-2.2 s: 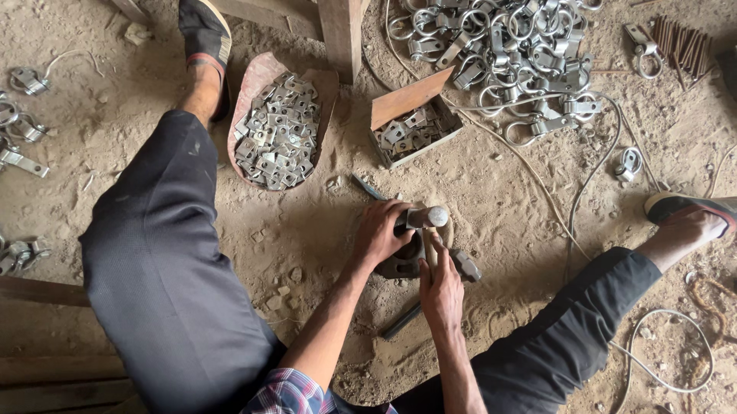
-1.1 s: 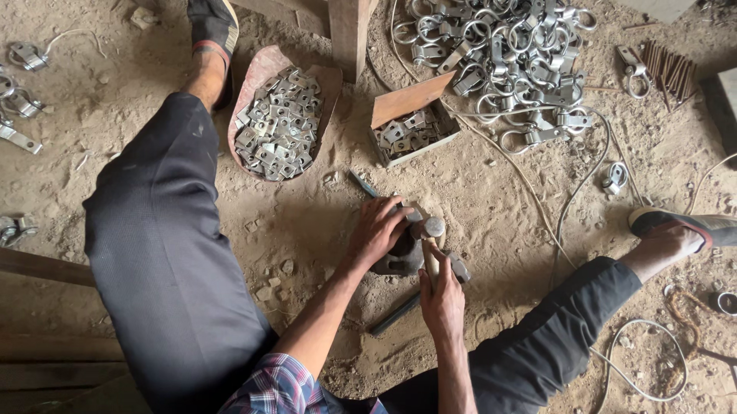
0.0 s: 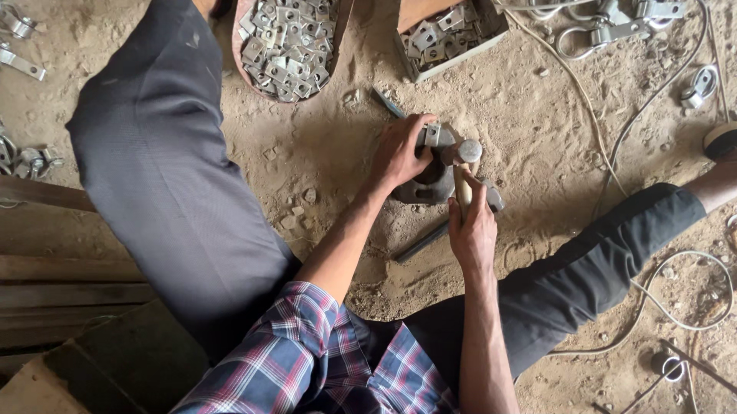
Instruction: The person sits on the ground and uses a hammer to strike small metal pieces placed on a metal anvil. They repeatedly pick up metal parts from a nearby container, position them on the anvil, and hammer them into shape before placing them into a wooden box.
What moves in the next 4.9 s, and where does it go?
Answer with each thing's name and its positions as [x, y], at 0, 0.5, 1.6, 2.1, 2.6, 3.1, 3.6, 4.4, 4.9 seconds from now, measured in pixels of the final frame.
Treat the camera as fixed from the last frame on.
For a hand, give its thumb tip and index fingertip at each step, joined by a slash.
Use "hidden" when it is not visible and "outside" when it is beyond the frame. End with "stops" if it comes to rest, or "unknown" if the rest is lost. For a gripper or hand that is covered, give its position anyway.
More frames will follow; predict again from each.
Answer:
wooden-handled hammer: [463, 177] [463, 171] [465, 161] [448, 153] [456, 162] [456, 156] [445, 157] [443, 163] [446, 164]
small metal plate with hole: [432, 135] [434, 128] [435, 132] [434, 131] [434, 131] [435, 125] [413, 128] [393, 76] hidden
left hand: [427, 149]/[431, 116] [418, 138]/[424, 103] [413, 133]/[423, 118] [408, 128]/[415, 104] [405, 131]/[414, 109] [404, 131]/[414, 110] [422, 128]/[418, 122] [401, 81]/[398, 69] [298, 50]/[252, 35]
right hand: [453, 197]/[469, 173] [456, 192]/[470, 167] [457, 184]/[472, 159] [441, 178]/[453, 150] [446, 182]/[465, 157] [446, 182]/[461, 155] [437, 184]/[451, 155] [436, 189]/[450, 162] [437, 188]/[451, 161]

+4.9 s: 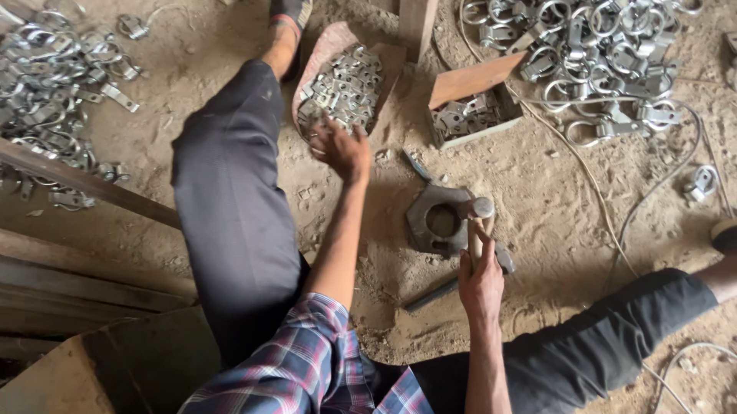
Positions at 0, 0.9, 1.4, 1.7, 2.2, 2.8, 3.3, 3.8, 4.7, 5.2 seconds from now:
small metal plate with hole: hidden [311, 100] [442, 143] [446, 183] [453, 184] [456, 187] stops
left hand: [356, 123]/[322, 110] [326, 107]/[323, 104] [435, 148]/[437, 135] [442, 174]/[449, 175] [453, 196]/[457, 174] [453, 199]/[457, 177] [440, 186]/[447, 177] stops

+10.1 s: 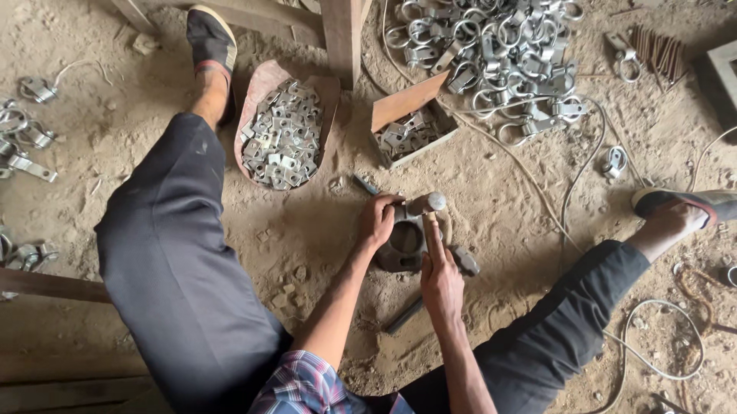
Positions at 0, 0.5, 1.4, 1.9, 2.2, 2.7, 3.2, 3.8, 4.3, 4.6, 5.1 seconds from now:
wooden-handled hammer: [431, 224] [434, 223] [418, 230] [423, 230] [426, 229] [432, 228] [437, 228] [452, 252] stops
left hand: [389, 205]/[400, 199] [391, 203]/[401, 197] [382, 212]/[393, 197] [389, 214]/[401, 203] [391, 211]/[403, 201] [417, 222]/[413, 195] [416, 219]/[411, 198] [404, 203]/[402, 187] [398, 201]/[400, 196] [401, 200]/[402, 193] [406, 205]/[408, 198]
right hand: [427, 252]/[438, 220] [433, 250]/[442, 220] [416, 264]/[425, 229] [420, 261]/[429, 227] [421, 262]/[434, 227] [426, 259]/[441, 227] [433, 256]/[447, 228] [446, 282]/[455, 245] stops

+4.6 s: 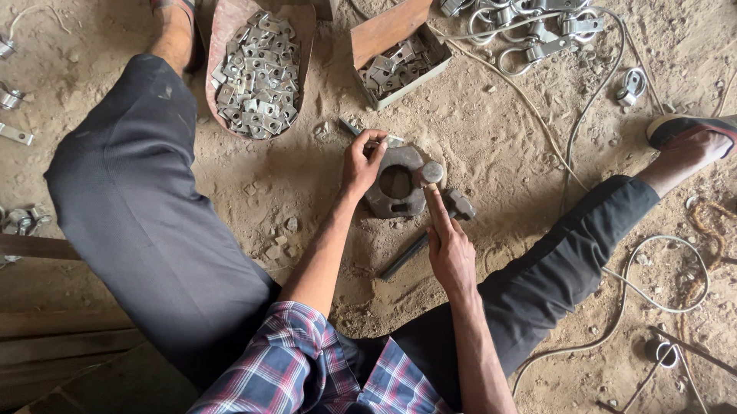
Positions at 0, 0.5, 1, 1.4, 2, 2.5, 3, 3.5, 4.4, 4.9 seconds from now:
wooden-handled hammer: [432, 194] [432, 195] [431, 194] [439, 169] [405, 161] [408, 161] [410, 163] [411, 164] [433, 159] [410, 161]
small metal plate with hole: [394, 141] [397, 155] [397, 155] [397, 159] hidden hidden hidden hidden [399, 157] hidden
left hand: [384, 145]/[385, 138] [391, 151]/[393, 143] [394, 148]/[392, 139] [359, 140]/[368, 129] [382, 158]/[385, 128] [396, 161]/[391, 137] [397, 163]/[391, 143] [395, 166]/[394, 140] [374, 149]/[383, 129] [382, 151]/[389, 137]
right hand: [429, 227]/[434, 188] [429, 228]/[435, 188] [429, 225]/[435, 188] [434, 203]/[447, 170] [407, 198]/[412, 158] [406, 199]/[416, 158] [407, 202]/[418, 159] [407, 202]/[419, 163] [423, 191]/[440, 160] [416, 202]/[420, 165]

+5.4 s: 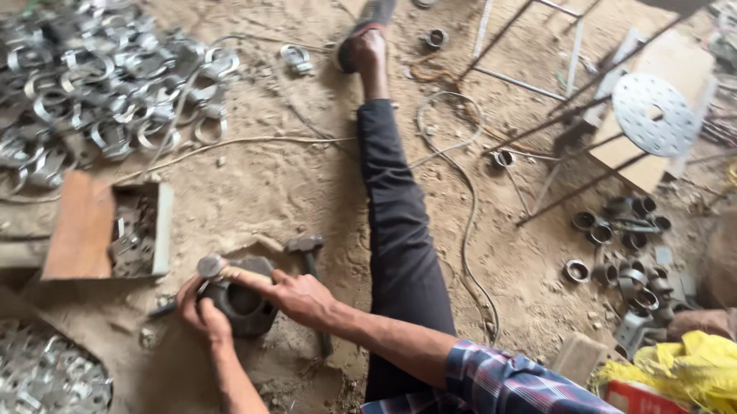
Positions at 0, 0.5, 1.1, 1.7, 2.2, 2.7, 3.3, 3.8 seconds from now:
wooden-handled hammer: [234, 275] [228, 273] [213, 295] [212, 305] [234, 302] [229, 308] [209, 311] [213, 316]
left hand: [207, 297]/[205, 277] [196, 293]/[192, 276] [177, 317]/[167, 299] [177, 324]/[162, 305] [179, 325]/[166, 306] [186, 322]/[178, 300] [184, 326]/[168, 305] [181, 324]/[189, 300]
right hand: [275, 288]/[236, 270] [271, 289]/[228, 267] [238, 312]/[219, 280] [244, 318]/[212, 298] [260, 320]/[233, 299] [255, 325]/[232, 300] [242, 326]/[209, 308] [249, 334]/[210, 312]

